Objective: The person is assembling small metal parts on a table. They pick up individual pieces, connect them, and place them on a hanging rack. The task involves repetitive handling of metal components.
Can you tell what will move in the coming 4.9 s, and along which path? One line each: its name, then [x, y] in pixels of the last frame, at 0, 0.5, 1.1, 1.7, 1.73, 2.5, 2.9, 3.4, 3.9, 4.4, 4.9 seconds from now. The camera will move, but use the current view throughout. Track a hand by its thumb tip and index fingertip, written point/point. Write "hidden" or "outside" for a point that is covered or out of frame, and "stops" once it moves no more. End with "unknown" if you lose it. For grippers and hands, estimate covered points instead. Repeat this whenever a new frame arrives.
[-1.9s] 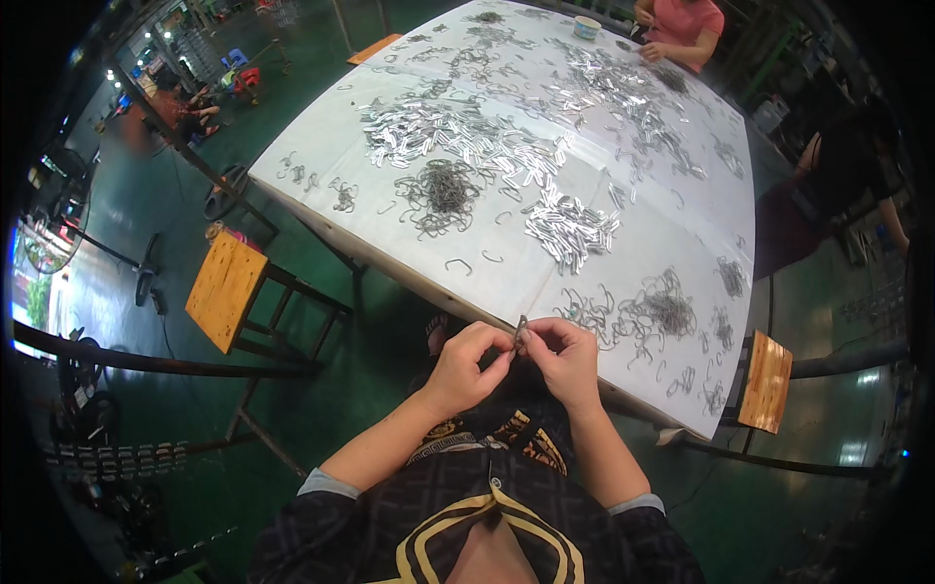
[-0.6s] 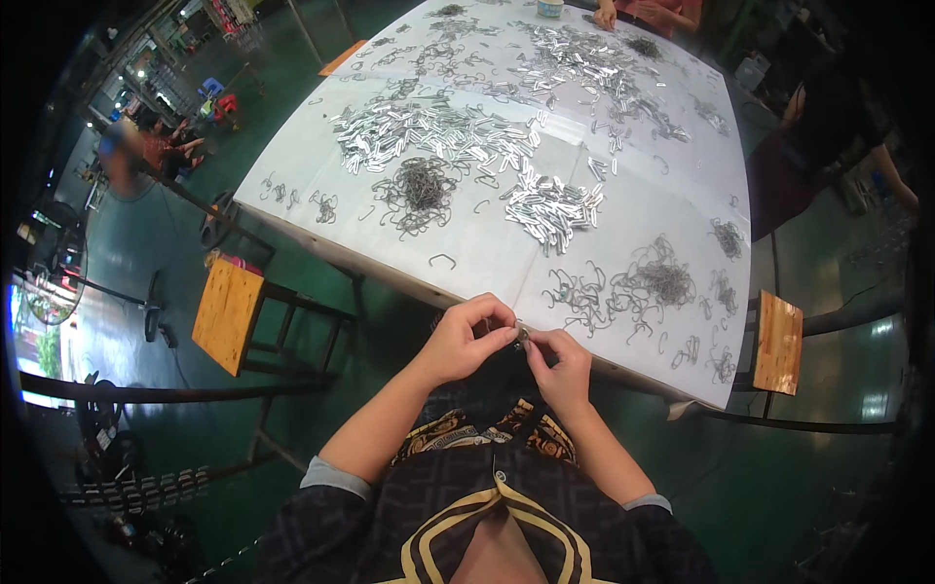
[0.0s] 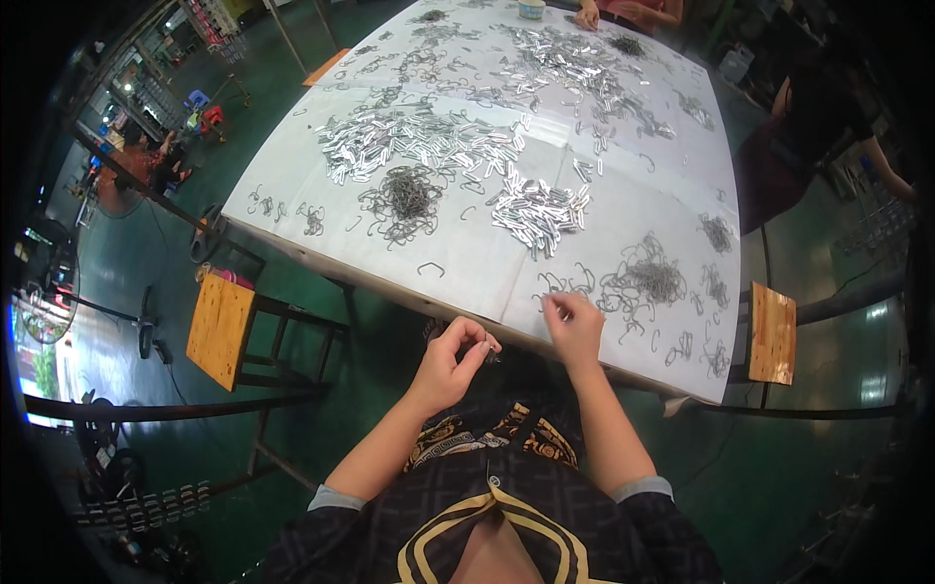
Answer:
metal chain of links and hooks: [492, 353] [486, 351] [508, 335] [512, 352] [511, 351] [505, 363] [505, 366] [498, 360] [488, 360] stops
pile of flat metal links: [538, 213] [538, 213] [538, 213] [538, 213] [545, 210] [526, 252] [500, 262] stops
left hand: [486, 346]/[484, 346] [480, 348]/[477, 347] [500, 343]/[494, 336] [526, 263]/[514, 215] [535, 259]/[525, 211] [516, 272]/[519, 249] [429, 205]/[423, 186] [448, 198]/[448, 177] [443, 198]/[447, 189] [416, 189]/[423, 172] [420, 207]/[419, 211]
right hand: [546, 302]/[550, 300] [536, 249]/[545, 249] [510, 325]/[509, 324] [516, 355]/[518, 352] [517, 355]/[519, 352] [513, 366]/[515, 363] [514, 368]/[515, 364] [505, 363]/[508, 359] [496, 362]/[496, 358] stops

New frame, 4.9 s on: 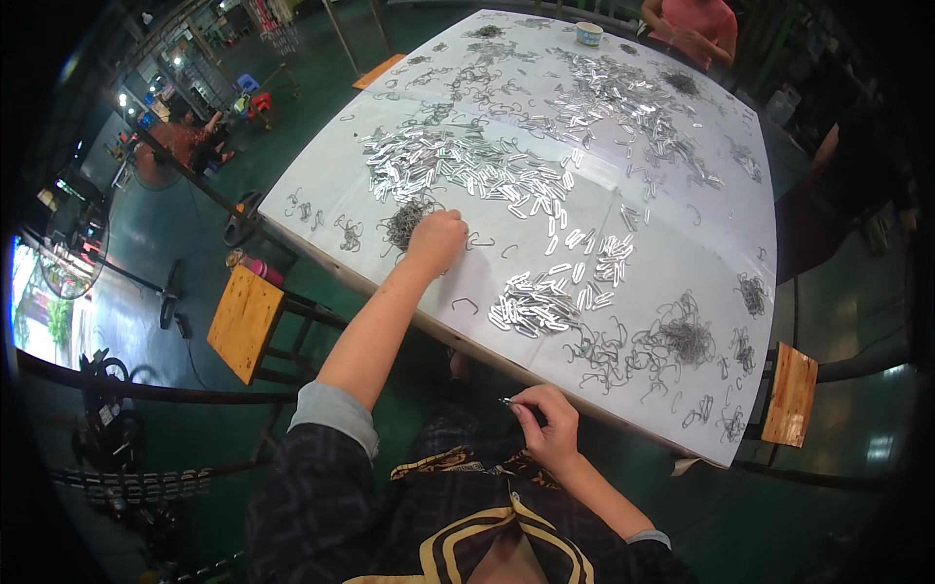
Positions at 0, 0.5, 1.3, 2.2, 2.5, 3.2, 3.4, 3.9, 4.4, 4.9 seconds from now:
metal chain of links and hooks: [505, 401] [515, 405] [510, 408] [488, 401] [463, 375] [435, 351] [442, 350] [454, 387] [486, 397] [503, 415]
left hand: [459, 236]/[458, 240] [473, 241]/[473, 239] [502, 403]/[501, 401] [454, 385]/[459, 381] [420, 360]/[427, 355] [395, 353]/[400, 347] [401, 358]/[408, 350] [422, 390]/[427, 384] [472, 392]/[475, 388] [495, 409]/[495, 405]
right hand: [516, 405]/[519, 402] [522, 412]/[525, 407] [522, 410]/[524, 407] [577, 516]/[576, 513] [537, 512]/[538, 508] [562, 518]/[564, 518] [587, 517]/[589, 518] [592, 469]/[595, 469] [623, 469]/[625, 466] [599, 293]/[603, 285]

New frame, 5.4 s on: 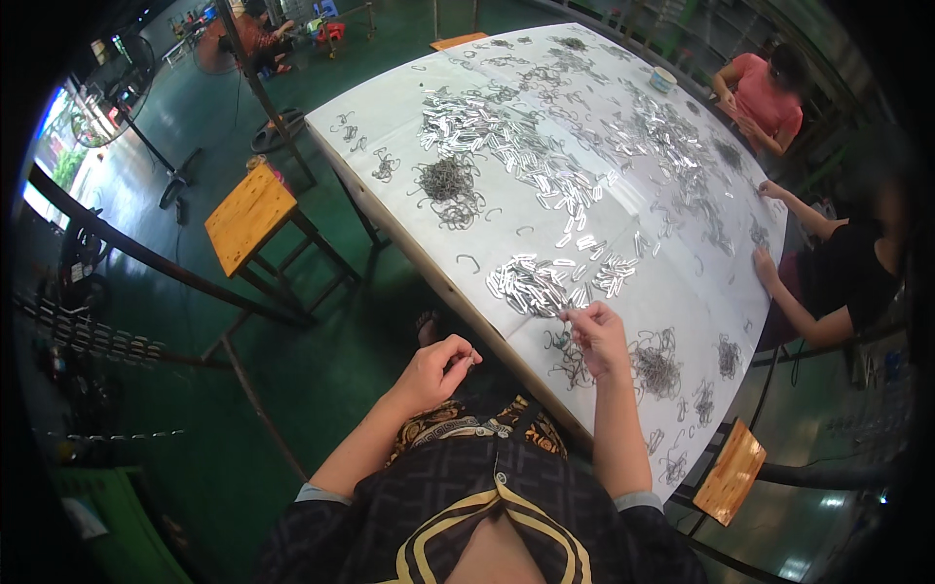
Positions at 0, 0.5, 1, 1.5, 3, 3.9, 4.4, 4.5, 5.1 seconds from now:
metal chain of links and hooks: [470, 361] [490, 349] [490, 339] [478, 346] [486, 347] [478, 343] [480, 339] [488, 344] [498, 341]
flat metal link: [564, 314] [500, 329] hidden hidden hidden hidden hidden hidden hidden
flat metal link: hidden hidden hidden hidden hidden [605, 317] [567, 311] [523, 328] [504, 332]
left hand: [466, 359]/[469, 356] [480, 355]/[482, 350] [485, 350]/[480, 343] [468, 356]/[469, 347] [469, 342]/[469, 337] [469, 339]/[468, 339] [473, 342]/[471, 341] [482, 345]/[483, 341] [489, 351]/[488, 343]
right hand: [570, 311]/[580, 315] [501, 333]/[500, 332] [495, 338]/[495, 336] [487, 350]/[487, 344] [491, 357]/[497, 352] [599, 321]/[602, 313] [566, 322]/[568, 314] [528, 334]/[527, 326] [507, 338]/[505, 332]

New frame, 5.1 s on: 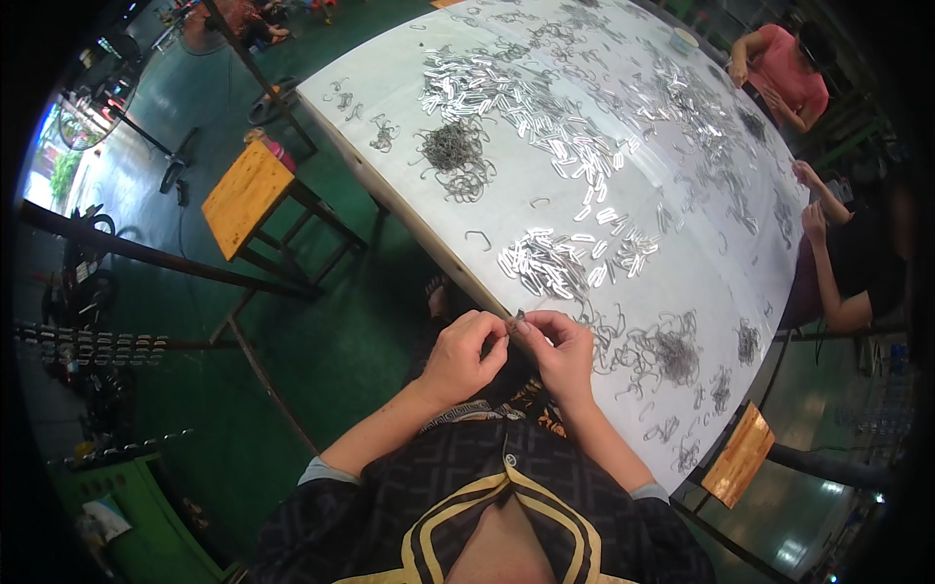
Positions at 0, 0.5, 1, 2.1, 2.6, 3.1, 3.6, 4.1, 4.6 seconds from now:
flat metal link: hidden hidden hidden hidden hidden [609, 271] [535, 302] [510, 316] hidden
left hand: [502, 339]/[501, 331] [497, 342]/[495, 334] [464, 197]/[465, 194] [510, 308]/[506, 305] [493, 315]/[497, 312] [485, 320]/[489, 317] [499, 324]/[503, 320] [499, 329]/[493, 323] [473, 237]/[467, 232]
right hand: [522, 326]/[520, 317] [514, 329]/[513, 322] [517, 335]/[516, 328] [522, 329]/[522, 322] [514, 335]/[517, 328] [612, 275]/[617, 274] [538, 306]/[537, 301] [514, 322]/[514, 312] [512, 331]/[513, 320]

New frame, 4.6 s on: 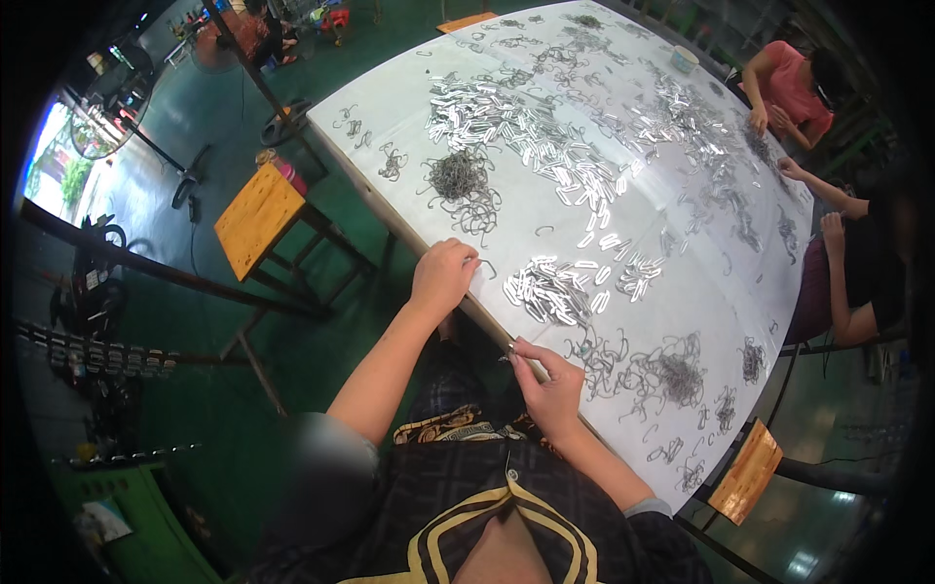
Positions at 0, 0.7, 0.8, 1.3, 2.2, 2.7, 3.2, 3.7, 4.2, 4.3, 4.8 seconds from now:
flat metal link: hidden hidden hidden hidden hidden hidden [632, 292] [526, 327] [514, 343] [516, 341] hidden
left hand: [478, 265]/[473, 261] [454, 246]/[454, 250] [458, 228]/[458, 229] [472, 229]/[470, 228] [500, 359]/[499, 356] [489, 357]/[497, 350] [485, 354]/[492, 346] [503, 356]/[507, 350] [503, 361]/[499, 353] [505, 363]/[499, 355] [469, 241]/[467, 240]
right hand: [516, 357]/[516, 346] [515, 358]/[515, 348] [512, 361]/[513, 350] [514, 361]/[517, 350] [514, 361]/[515, 350] [529, 356]/[533, 344] [631, 294]/[637, 291] [528, 338]/[528, 328] [520, 349]/[521, 342] [522, 349]/[522, 343] [515, 355]/[518, 350]

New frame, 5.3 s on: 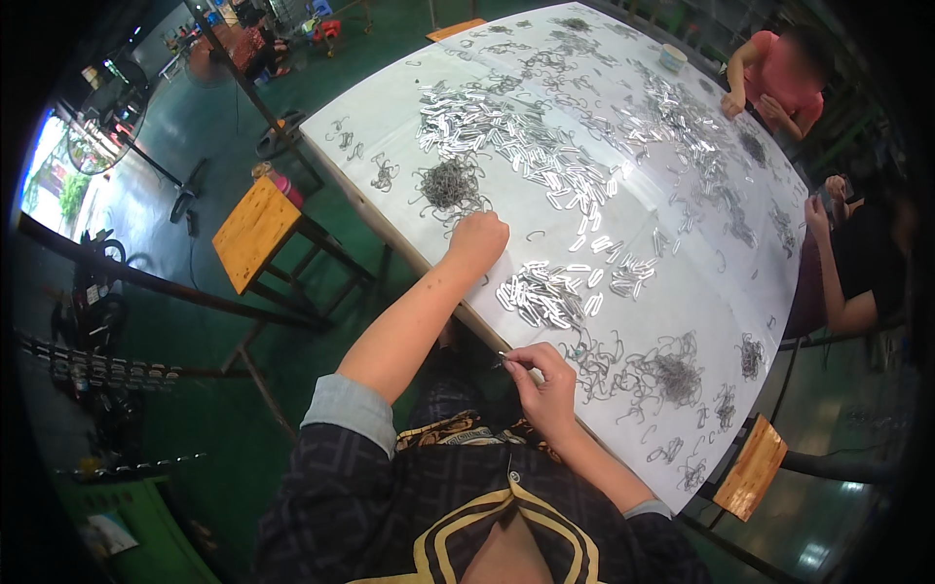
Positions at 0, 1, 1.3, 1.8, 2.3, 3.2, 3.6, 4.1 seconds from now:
left hand: [490, 239]/[489, 238] [501, 348]/[499, 347] [505, 345]/[502, 341] [495, 351]/[499, 344] [494, 356]/[497, 351] [500, 363]/[497, 357] [476, 335]/[479, 324] [489, 239]/[492, 238]

